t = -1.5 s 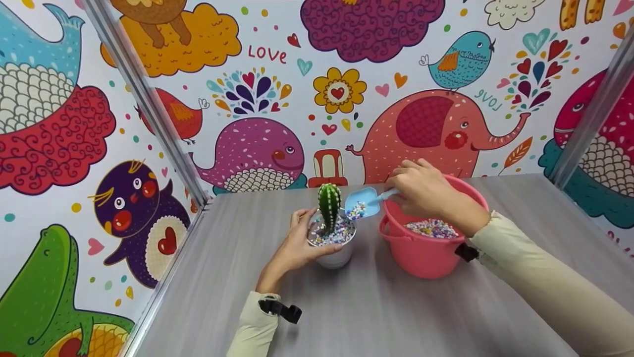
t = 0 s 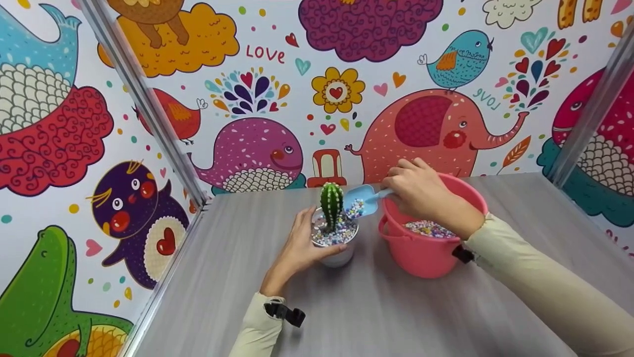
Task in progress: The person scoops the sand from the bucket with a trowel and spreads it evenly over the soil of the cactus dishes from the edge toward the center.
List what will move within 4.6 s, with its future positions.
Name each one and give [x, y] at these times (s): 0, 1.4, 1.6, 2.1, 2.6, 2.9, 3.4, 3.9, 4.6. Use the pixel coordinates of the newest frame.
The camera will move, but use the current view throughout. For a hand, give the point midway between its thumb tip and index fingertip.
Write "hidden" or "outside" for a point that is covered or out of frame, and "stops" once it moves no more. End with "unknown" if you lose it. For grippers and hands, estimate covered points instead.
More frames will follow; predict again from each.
left hand: [331, 229] [332, 232] [334, 231] [334, 230] [332, 231] [333, 231] [332, 231] [328, 229] [325, 211]

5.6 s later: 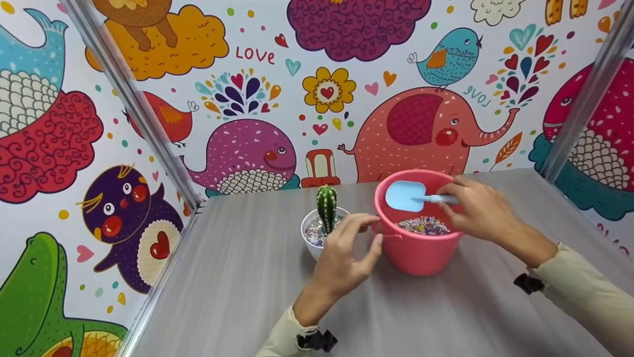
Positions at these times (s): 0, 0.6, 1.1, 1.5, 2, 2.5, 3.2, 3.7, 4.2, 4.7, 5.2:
light blue trowel: [411, 196] [417, 210] [417, 213] [415, 220] [413, 223] [414, 224] [412, 223] [408, 220] [412, 218] [420, 213] [423, 210]
left hand: [381, 233] [391, 219] stops
right hand: [438, 208] [434, 204] [430, 212] [431, 221] [426, 226] [429, 229] [427, 228] [425, 223] [432, 221] [441, 221] [448, 219]

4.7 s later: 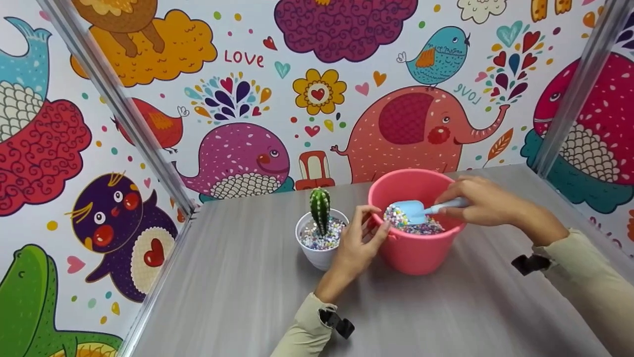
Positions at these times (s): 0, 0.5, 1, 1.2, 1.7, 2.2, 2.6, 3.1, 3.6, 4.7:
light blue trowel: [413, 212] [417, 209] [417, 206] [415, 206] [403, 205] [378, 202] [364, 198] [356, 202] [355, 203] [354, 206]
left hand: [385, 223] [385, 220] [383, 214] [381, 212] [336, 201] [313, 205] [322, 225] [323, 230] stops
right hand: [434, 219] [442, 218] [445, 216] [443, 215] [430, 213] [404, 208] [389, 204] [376, 207] stops

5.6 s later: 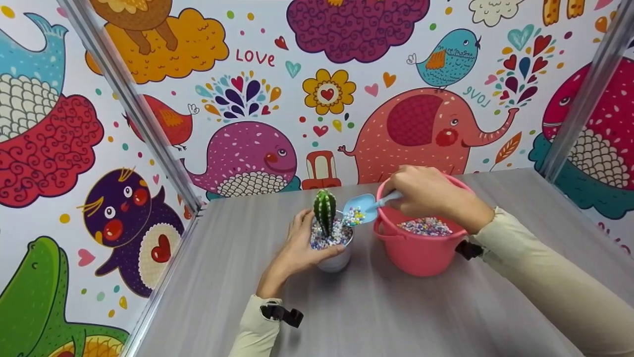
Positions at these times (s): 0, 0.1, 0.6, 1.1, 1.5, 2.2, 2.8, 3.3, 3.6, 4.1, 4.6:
light blue trowel: [365, 208] [365, 208] [365, 207] [362, 207] [360, 206] [359, 206] [357, 205] [355, 203] stops
right hand: [386, 209] [386, 210] [386, 210] [384, 207] [381, 207] [378, 206] [375, 206] stops

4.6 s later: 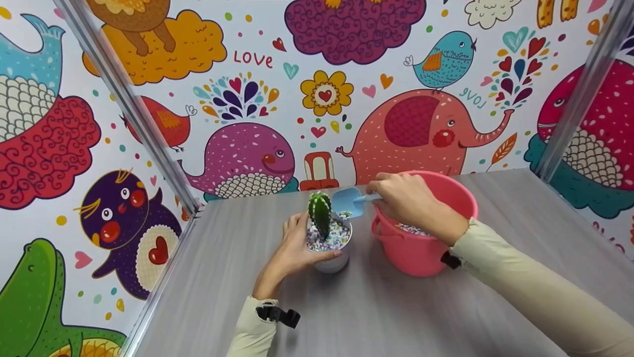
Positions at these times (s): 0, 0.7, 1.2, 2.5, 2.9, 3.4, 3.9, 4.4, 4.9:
light blue trowel: [352, 201] [351, 201] [366, 192] [413, 209] [415, 216] [414, 219] stops
left hand: [327, 234] [323, 233] [316, 220] [388, 242] [392, 234] [393, 225] stops
right hand: [370, 204] [372, 204] [387, 203] [429, 211] [426, 213] [428, 222] [430, 226] stops

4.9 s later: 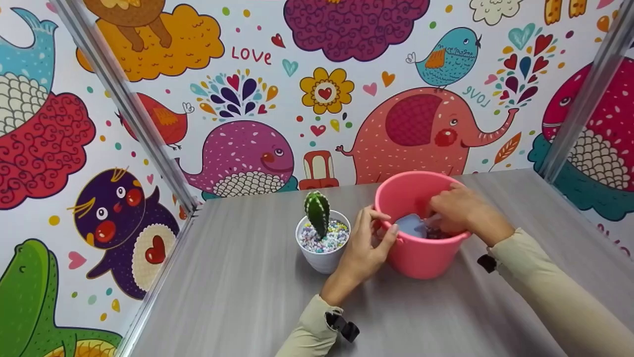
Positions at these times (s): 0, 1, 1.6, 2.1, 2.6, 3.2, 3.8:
light blue trowel: [414, 225] [413, 228] [413, 228] [412, 222] [415, 215] [418, 207] [417, 203]
right hand: [429, 229] [428, 233] [426, 231] [428, 224] [438, 219] [445, 216] [443, 214]

